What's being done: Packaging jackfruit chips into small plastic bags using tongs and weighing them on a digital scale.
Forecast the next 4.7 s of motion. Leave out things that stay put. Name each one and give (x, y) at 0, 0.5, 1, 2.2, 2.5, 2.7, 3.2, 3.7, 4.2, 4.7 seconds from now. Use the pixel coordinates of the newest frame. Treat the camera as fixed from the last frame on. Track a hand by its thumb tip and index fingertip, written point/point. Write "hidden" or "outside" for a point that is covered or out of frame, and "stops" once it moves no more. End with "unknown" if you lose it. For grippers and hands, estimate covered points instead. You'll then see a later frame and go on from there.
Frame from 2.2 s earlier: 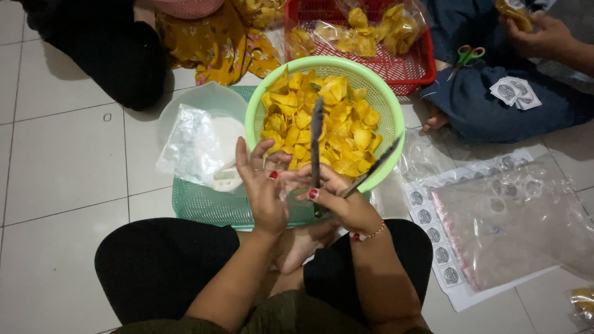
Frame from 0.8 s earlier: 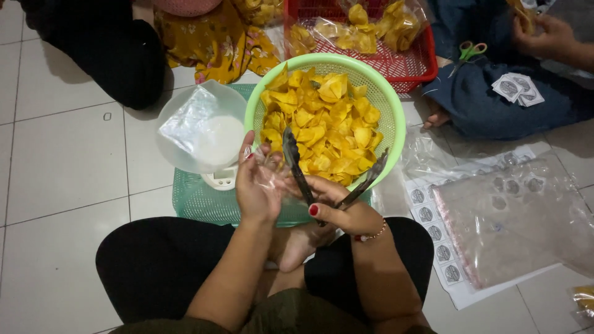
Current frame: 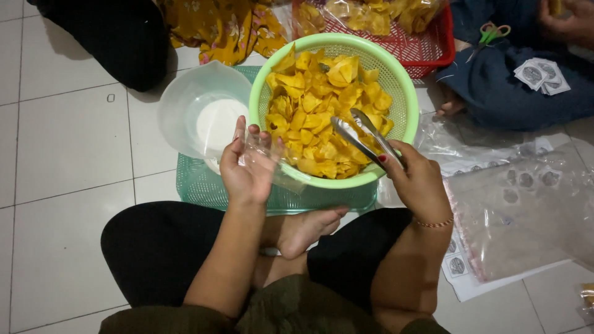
metal tongs: (369, 141) (369, 157) (399, 189) (367, 111) (371, 123) (364, 124) (374, 117) (330, 128) (301, 118) (295, 118)
small clear plastic bag: (246, 156) (250, 158) (243, 177) (206, 33) (198, 48) (195, 51) (205, 63) (211, 70) (231, 74) (244, 83)
yellow jackfruit chip: hidden hidden hidden hidden hidden hidden hidden (285, 116) (265, 102) (257, 93)
left hand: (238, 140)/(241, 118) (246, 147)/(251, 125) (236, 172)/(242, 147) (219, 47)/(226, 25) (216, 59)/(221, 41) (216, 63)/(221, 44) (218, 69)/(224, 47) (225, 75)/(229, 49) (259, 91)/(265, 66) (270, 93)/(277, 69)
right hand: (381, 159)/(387, 144) (362, 186)/(383, 147) (406, 217)/(407, 201) (386, 129)/(383, 126) (390, 131)/(387, 137) (381, 128)/(383, 144) (395, 131)/(388, 134) (360, 134)/(357, 154) (328, 131)/(324, 148) (317, 130)/(320, 150)

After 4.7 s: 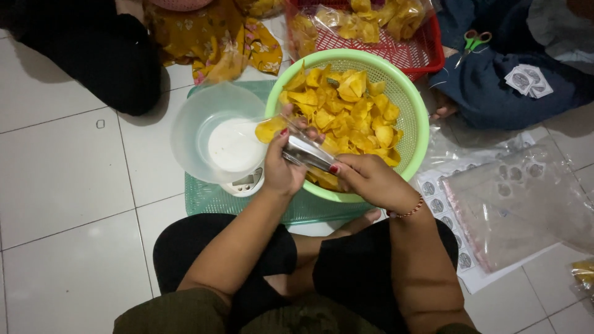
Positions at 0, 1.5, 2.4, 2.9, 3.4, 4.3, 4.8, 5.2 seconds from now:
metal tongs: (314, 156) (401, 145) (383, 153) (318, 152) (318, 153) (383, 138) (384, 143) (321, 154)
small clear plastic bag: (255, 121) (246, 119) (245, 119) (241, 114) (248, 119) (244, 123) stops
yellow jackfruit chip: (269, 130) (248, 121) (246, 121) (251, 125) (253, 125) (231, 119) (225, 120) (231, 122)
yellow jackfruit chip: hidden (363, 122) (330, 133) (273, 128) (261, 122) (239, 117) (232, 118) (240, 122)
yellow jackfruit chip: hidden hidden hidden hidden hidden hidden (328, 125) (274, 138)
left hand: (284, 131)/(287, 103) (250, 117)/(256, 98) (250, 117)/(253, 100) (261, 121)/(267, 99) (274, 125)/(279, 102) (253, 118)/(259, 100) (249, 118)/(252, 100) (258, 123)/(262, 102)
right hand: (338, 168)/(341, 186) (417, 155)/(416, 149) (406, 169)/(399, 155) (338, 168)/(329, 154) (342, 166)/(331, 156) (394, 153)/(397, 141) (402, 163)/(400, 142) (338, 172)/(336, 157)

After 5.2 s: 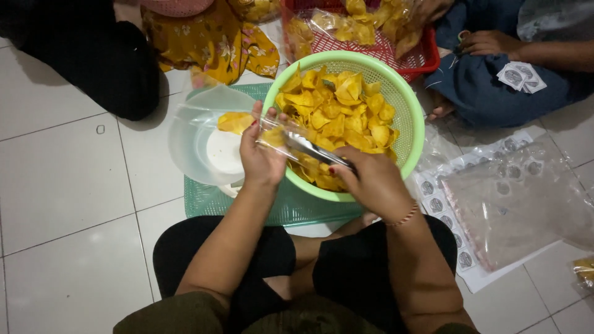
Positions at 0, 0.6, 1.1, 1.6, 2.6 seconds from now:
metal tongs: (318, 153) (344, 151) (376, 146) (381, 136) (366, 152)
yellow jackfruit chip: (229, 122) (219, 120) stops
yellow jackfruit chip: (239, 122) (228, 120) stops
yellow jackfruit chip: (272, 137) (242, 123) stops
long yellow jackfruit chip: hidden hidden (335, 127) (340, 111) (326, 127)
right hand: (336, 170)/(333, 156) (364, 167)/(357, 154) (395, 156)/(395, 160) (400, 153)/(396, 150) (388, 160)/(386, 166)

